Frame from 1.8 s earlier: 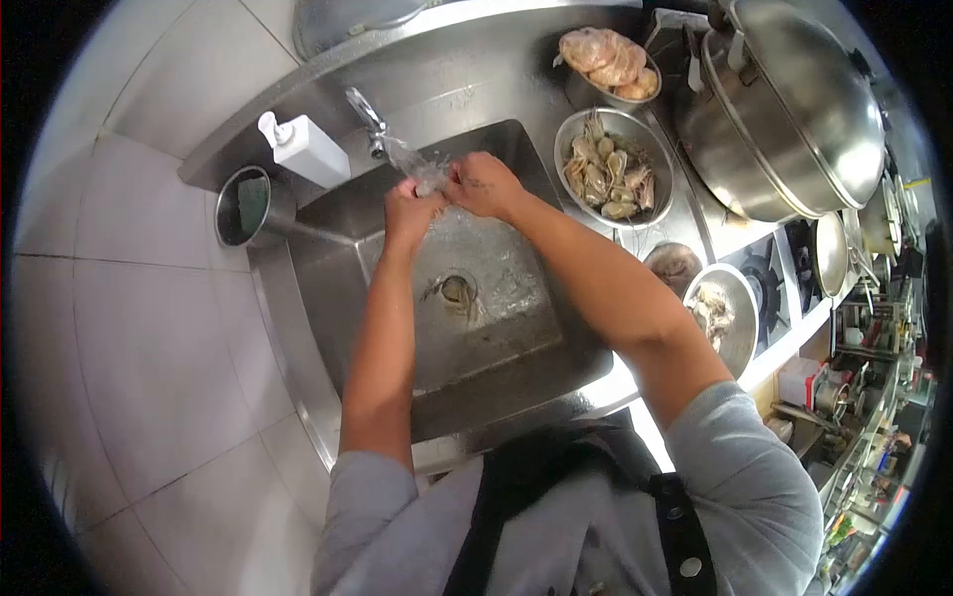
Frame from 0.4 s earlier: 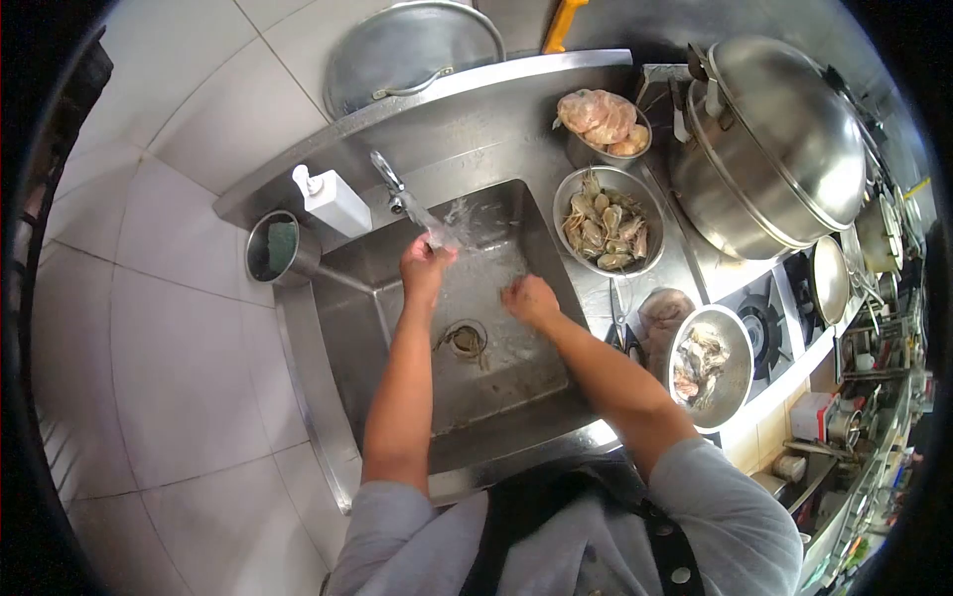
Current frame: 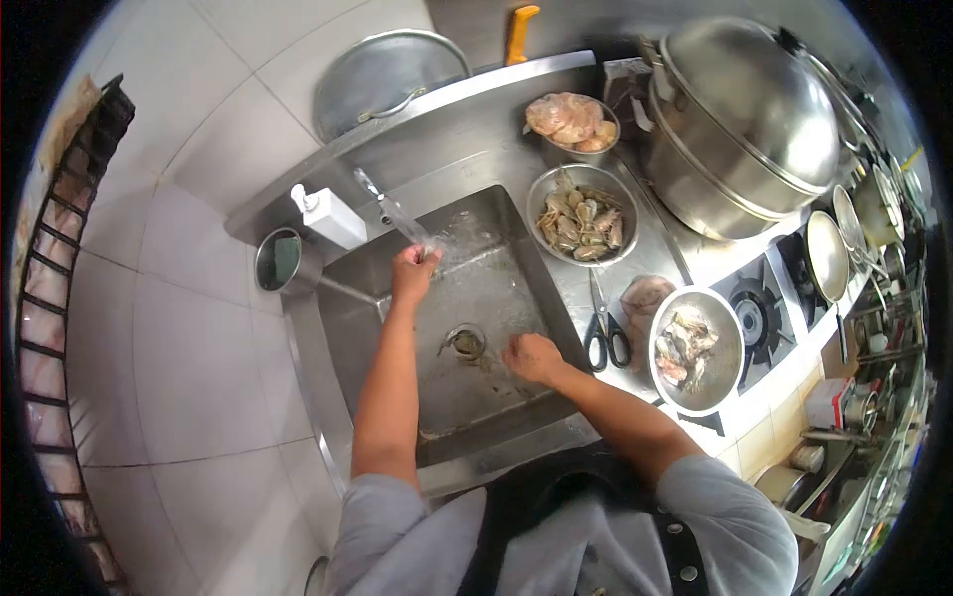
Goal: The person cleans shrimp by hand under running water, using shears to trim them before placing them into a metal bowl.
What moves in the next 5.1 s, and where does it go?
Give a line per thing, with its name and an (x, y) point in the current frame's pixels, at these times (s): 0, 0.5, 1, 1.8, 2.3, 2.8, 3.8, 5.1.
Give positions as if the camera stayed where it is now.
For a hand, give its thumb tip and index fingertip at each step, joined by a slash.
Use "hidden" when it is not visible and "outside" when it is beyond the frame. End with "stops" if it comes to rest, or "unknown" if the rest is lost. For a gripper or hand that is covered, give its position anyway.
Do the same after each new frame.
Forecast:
black-handled kitchen shears: (603, 325) (603, 325) (603, 325) (603, 325) (603, 325) (603, 327) (596, 334) (503, 342)
raw shrimp: (426, 255) (517, 304) hidden hidden hidden hidden hidden hidden
raw shrimp: hidden hidden hidden hidden hidden hidden (610, 227) (452, 303)
translucent shrimp shell: (509, 347) (551, 397) (588, 407) (560, 403) (499, 363) hidden hidden hidden
left hand: (435, 251)/(430, 247) (538, 286)/(525, 286) (682, 322)/(674, 308) (422, 222)/(427, 224) (500, 229)/(503, 224) (589, 211)/(593, 208) (609, 233)/(606, 212) (458, 302)/(453, 293)
right hand: (508, 349)/(516, 350) (560, 393)/(565, 391) (598, 405)/(600, 405) (566, 392)/(560, 393) (516, 384)/(525, 365) (593, 374)/(601, 357) (596, 362)/(615, 357) (516, 348)/(511, 384)

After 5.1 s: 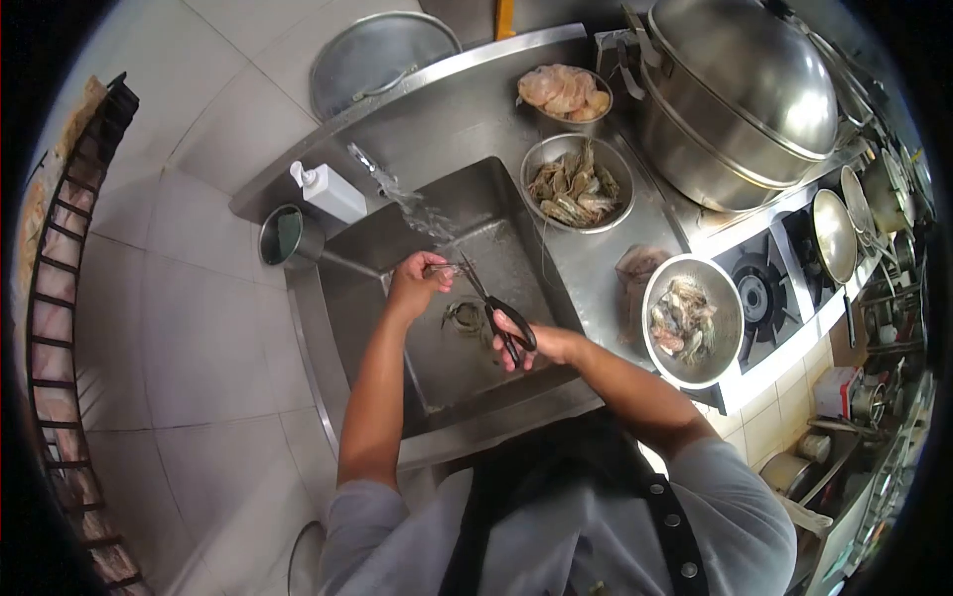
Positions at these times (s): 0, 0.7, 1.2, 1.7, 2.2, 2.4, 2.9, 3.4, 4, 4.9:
black-handled kitchen shears: (494, 307) (497, 338) (505, 328) (508, 324) (503, 330) (509, 327) (511, 337) (512, 347) (514, 341) (603, 301)
raw shrimp: (442, 268) (439, 287) (447, 295) (446, 291) (464, 289) (459, 293) (460, 297) (469, 301) (472, 302) (421, 208)
left hand: (448, 267)/(444, 259) (433, 281)/(431, 276) (442, 285)/(446, 285) (442, 283)/(441, 278) (464, 285)/(454, 280) (457, 288)/(446, 280) (467, 296)/(466, 295) (478, 301)/(468, 295) (476, 303)/(465, 294) (424, 202)/(423, 200)
right hand: (500, 309)/(499, 348) (508, 336)/(507, 378) (514, 328)/(516, 362) (518, 324)/(515, 360) (498, 331)/(508, 360) (515, 330)/(518, 361) unknown

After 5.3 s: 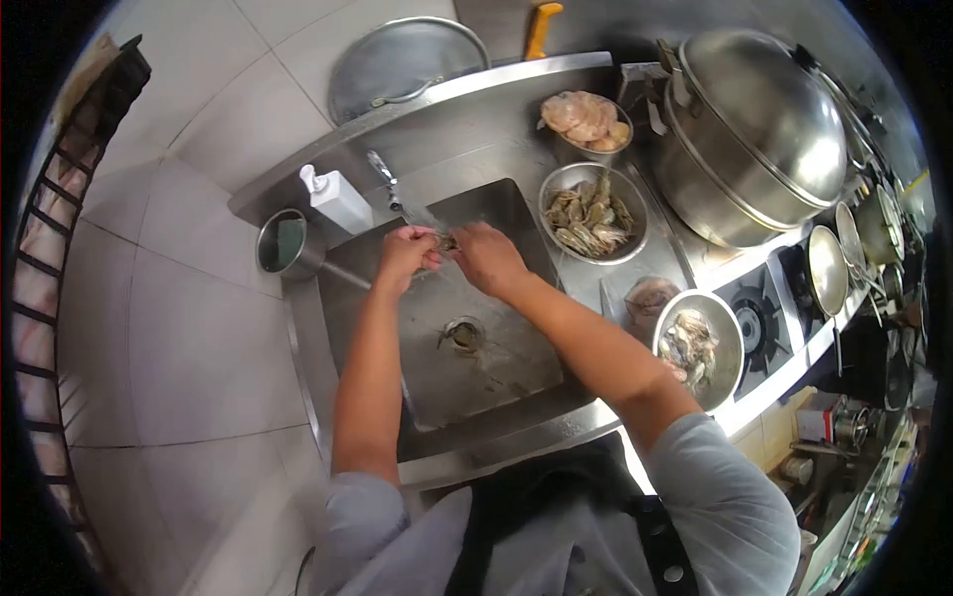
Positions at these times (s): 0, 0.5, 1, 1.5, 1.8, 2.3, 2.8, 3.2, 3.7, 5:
raw shrimp: (442, 243) (406, 225) (402, 230) (402, 224) (407, 226) (419, 245) (425, 239) (432, 234) (465, 278) hidden
translucent shrimp shell: hidden hidden hidden hidden hidden (435, 209) (491, 246) (492, 318) hidden hidden
left hand: (435, 233)/(436, 230) (412, 222)/(415, 223) (401, 229)/(406, 225) (416, 220)/(412, 222) (423, 223)/(414, 214) (420, 235)/(417, 224) (439, 238)/(427, 229) (443, 237)/(435, 231) (475, 275)/(464, 281) (611, 230)/(610, 226)
right hand: (459, 251)/(462, 237) (421, 223)/(429, 225) (416, 224)/(425, 230) (423, 217)/(431, 220) (423, 217)/(432, 221) (434, 212)/(445, 217) (473, 263)/(491, 261) (484, 315)/(497, 306) (518, 351)/(532, 322) (613, 395)/(621, 380)

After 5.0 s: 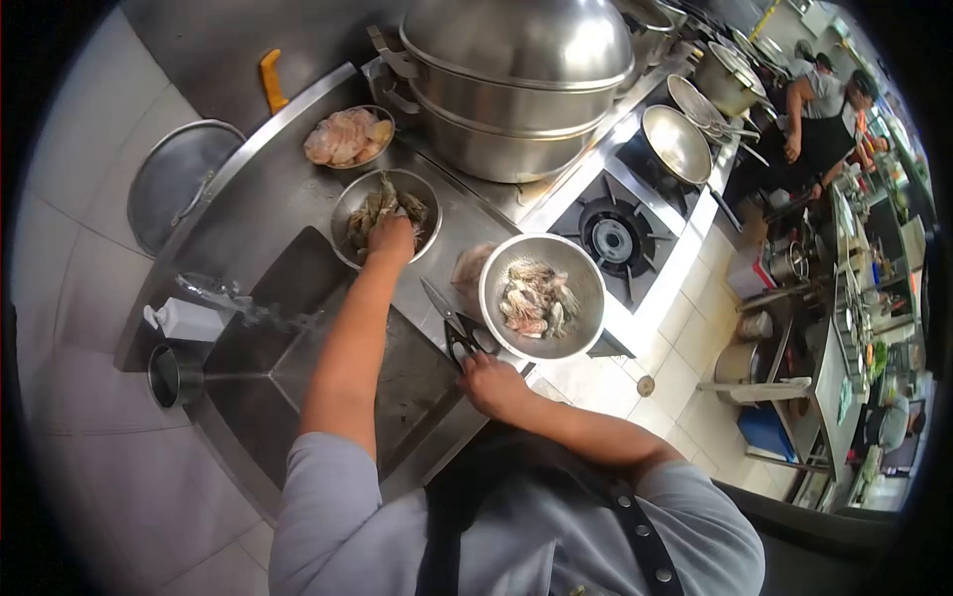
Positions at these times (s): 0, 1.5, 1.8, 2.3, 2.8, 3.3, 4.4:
black-handled kitchen shears: (457, 326) (425, 407) (393, 398) (316, 363) (314, 362) (315, 372) (318, 393)
raw shrimp: hidden (263, 268) (261, 309) (279, 347) (271, 357) (286, 348) (279, 347)
left hand: (403, 228)/(402, 224) (270, 266)/(270, 267) (258, 300)/(258, 300) (283, 350)/(274, 341) (278, 358)/(271, 351) (288, 347)/(281, 346) (281, 348)/(278, 348)
right hand: (470, 380)/(472, 362) (447, 412)/(457, 404) (394, 406)/(421, 418) (316, 365)/(347, 388) (319, 364)/(345, 385) (314, 373)/(336, 395) (324, 395)/(347, 420)

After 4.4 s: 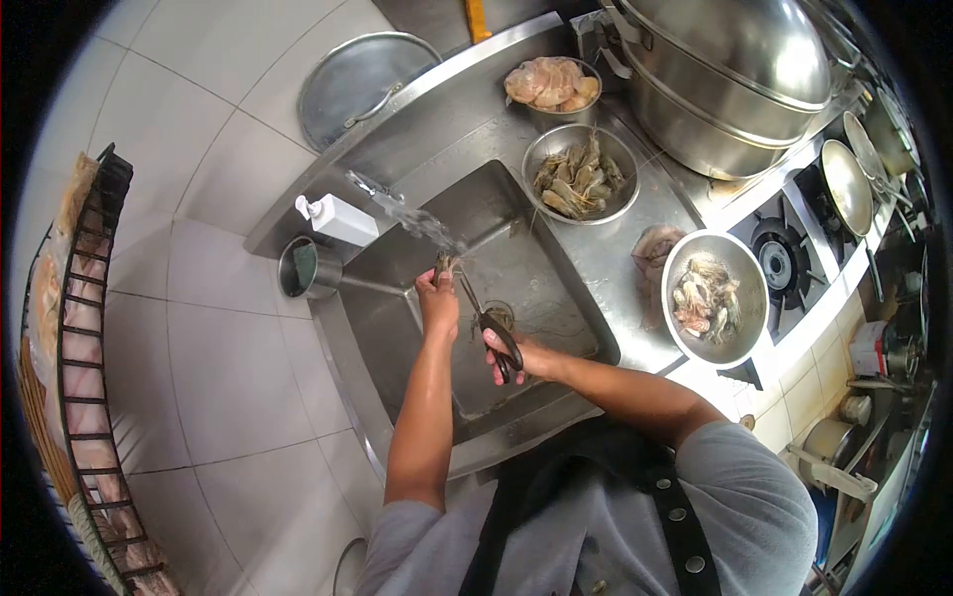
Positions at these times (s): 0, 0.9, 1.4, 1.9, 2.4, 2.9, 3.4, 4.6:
black-handled kitchen shears: (488, 323) (502, 308) (614, 302) (588, 255) stops
raw shrimp: (442, 268) (454, 284) (414, 220) (424, 227) (418, 231) (426, 241) stops
left hand: (445, 270)/(440, 269) (448, 282)/(451, 282) (427, 217)/(421, 213) (438, 228)/(429, 217) (430, 232)/(415, 221) (429, 241)/(429, 232) (431, 242)/(436, 233) (429, 238)/(429, 228)
right hand: (485, 328)/(495, 359) (496, 313)/(509, 338) (617, 334)/(635, 335) (497, 278)/(490, 258) (424, 231)/(430, 228) (433, 231)/(435, 232) (438, 235)/(440, 241) (432, 237)/(440, 240)

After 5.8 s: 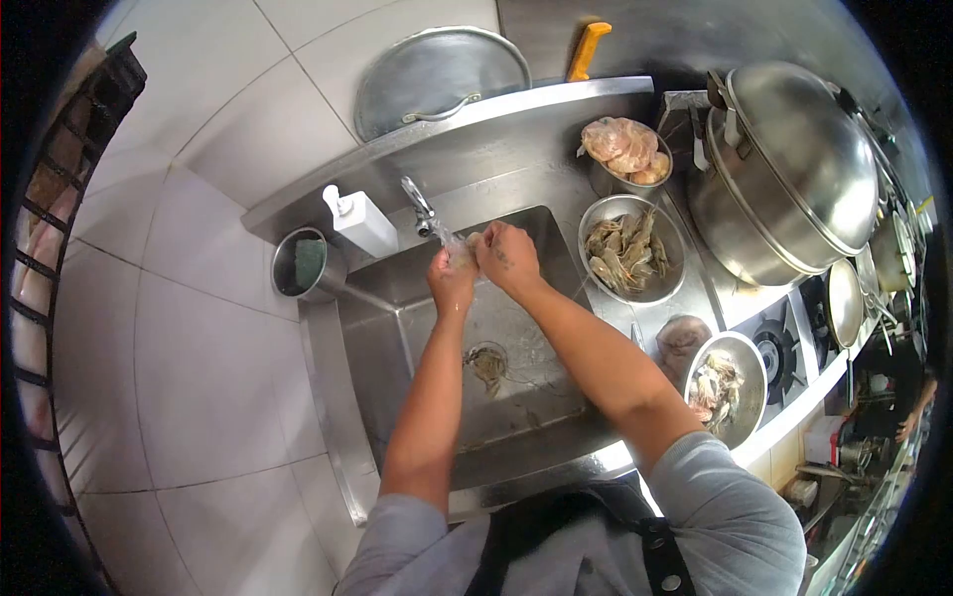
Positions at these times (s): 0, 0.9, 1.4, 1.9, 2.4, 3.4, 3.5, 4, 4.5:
raw shrimp: (465, 250) (465, 250) (466, 256) (459, 262) (473, 271) (566, 390) (606, 413) hidden hidden
translucent shrimp shell: hidden (486, 239) (494, 239) (520, 278) hidden hidden hidden hidden hidden
left hand: (477, 246)/(468, 240) (475, 245)/(468, 239) (474, 246)/(467, 242) (470, 262)/(463, 252) (477, 265)/(473, 261) (481, 304)/(463, 290) (490, 295)/(475, 282) (625, 262)/(627, 253) (642, 249)/(629, 235)
right hand: (480, 235)/(491, 239) (493, 232)/(501, 241) (504, 229)/(505, 240) (517, 293)/(520, 278) (478, 276)/(482, 263) (581, 399)/(581, 390) (619, 414)/(620, 402) (731, 449)/(743, 426) (698, 483)/(707, 464)

